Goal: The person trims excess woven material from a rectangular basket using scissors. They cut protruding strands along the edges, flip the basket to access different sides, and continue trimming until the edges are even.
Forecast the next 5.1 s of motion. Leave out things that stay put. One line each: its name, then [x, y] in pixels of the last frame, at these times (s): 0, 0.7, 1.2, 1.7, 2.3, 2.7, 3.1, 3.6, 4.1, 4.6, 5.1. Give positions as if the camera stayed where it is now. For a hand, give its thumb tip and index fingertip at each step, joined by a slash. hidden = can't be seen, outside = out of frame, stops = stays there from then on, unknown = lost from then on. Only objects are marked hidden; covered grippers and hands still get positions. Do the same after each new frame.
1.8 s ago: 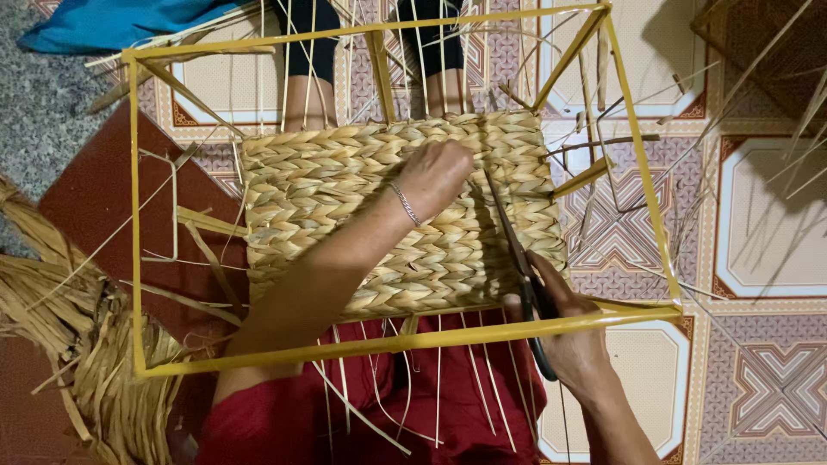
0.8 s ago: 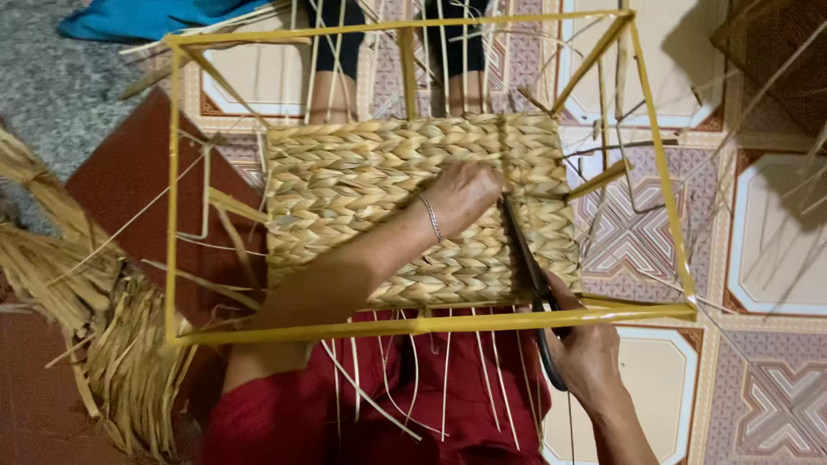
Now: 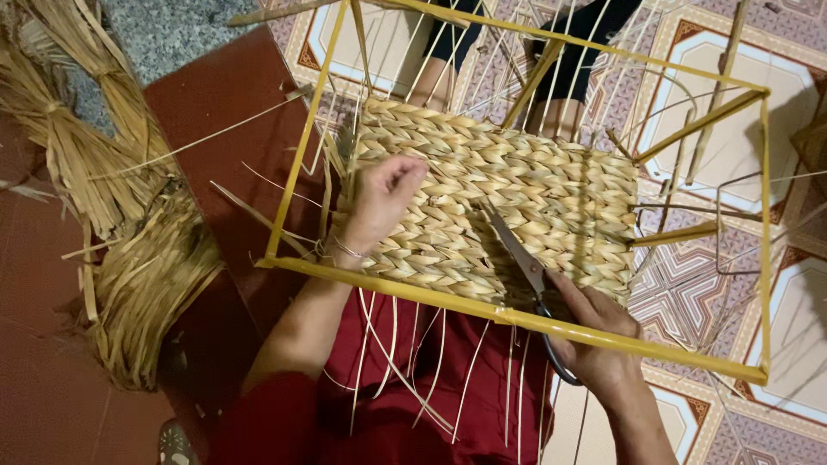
black-handled scissors: [534, 274] [523, 268] [514, 269] [503, 258] [499, 255] [494, 254] [510, 240] [504, 235] [501, 237] [521, 247] [576, 283]
left hand: [421, 173]/[422, 172] [430, 202]/[430, 204] [428, 205]/[429, 208] [426, 200]/[428, 197] [418, 188]/[420, 175] [432, 167]/[433, 162] [438, 163]/[430, 170] [442, 161]/[431, 166] [442, 163]/[430, 167] [424, 156]/[421, 163] [472, 194]/[468, 199]
right hand: [546, 322]/[557, 271] [536, 315]/[537, 263] [526, 297]/[520, 261] [527, 292]/[515, 253] [513, 286]/[516, 249] [514, 293]/[512, 251] [513, 285]/[527, 231] [513, 272]/[518, 226] [509, 271]/[512, 225] [527, 274]/[537, 232] [576, 331]/[593, 278]

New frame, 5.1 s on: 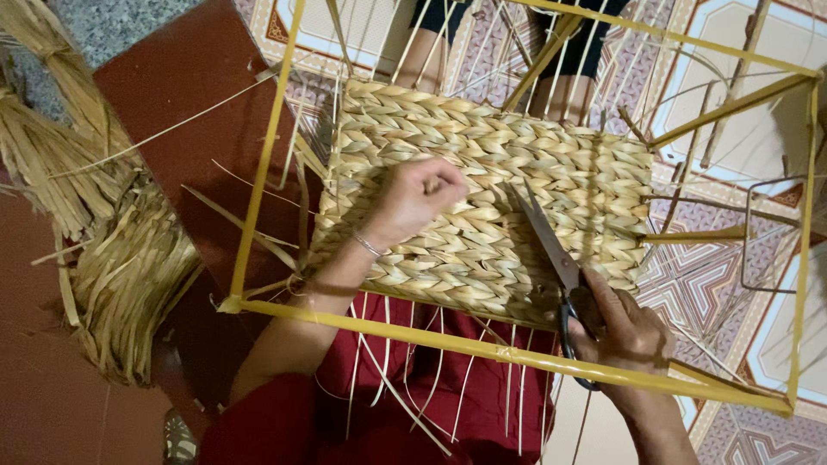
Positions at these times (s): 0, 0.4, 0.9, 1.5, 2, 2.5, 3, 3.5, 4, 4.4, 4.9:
black-handled scissors: [570, 278] [557, 284] [536, 271] [556, 300] [547, 312] [539, 302] [549, 292] [522, 280] [514, 278] [522, 287] [534, 281]
woven basket with yellow frame: [485, 204] [487, 204] [484, 206] [483, 205] [489, 204] [486, 203] [489, 180] [486, 171] stops
left hand: [461, 186]/[456, 191] [470, 190]/[463, 199] [481, 197]/[477, 199] [444, 180]/[451, 177] [461, 226]/[457, 234] [467, 218]/[465, 224] [383, 179]/[394, 179] [427, 223]/[427, 213] [431, 218]/[425, 217] [406, 192]/[405, 194] [416, 195]/[417, 198]
right hand: [569, 327]/[588, 272] [564, 335]/[579, 278] [539, 315]/[554, 263] [577, 352]/[580, 293] [566, 368]/[571, 307] [554, 350]/[560, 301] [561, 347]/[582, 304] [539, 318]/[548, 279] [527, 312]/[530, 269] [538, 315]/[541, 281] [545, 319]/[559, 275]

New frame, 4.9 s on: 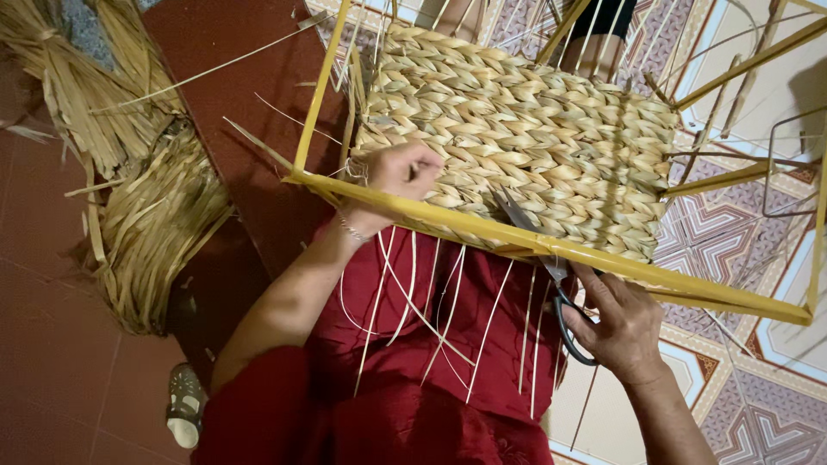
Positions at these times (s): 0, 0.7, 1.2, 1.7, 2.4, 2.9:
black-handled scissors: [550, 262] [549, 263] [549, 262] [515, 220] [496, 215] [504, 225]
left hand: [437, 167]/[438, 170] [444, 168]/[444, 171] [459, 174]/[455, 174] [444, 152]/[438, 152] [448, 155]/[440, 154] [441, 140]/[432, 149]
right hand: [558, 302]/[577, 258] [560, 301]/[575, 258] [561, 297]/[575, 257] [537, 270]/[543, 219] [514, 258]/[515, 206] [536, 260]/[527, 221]

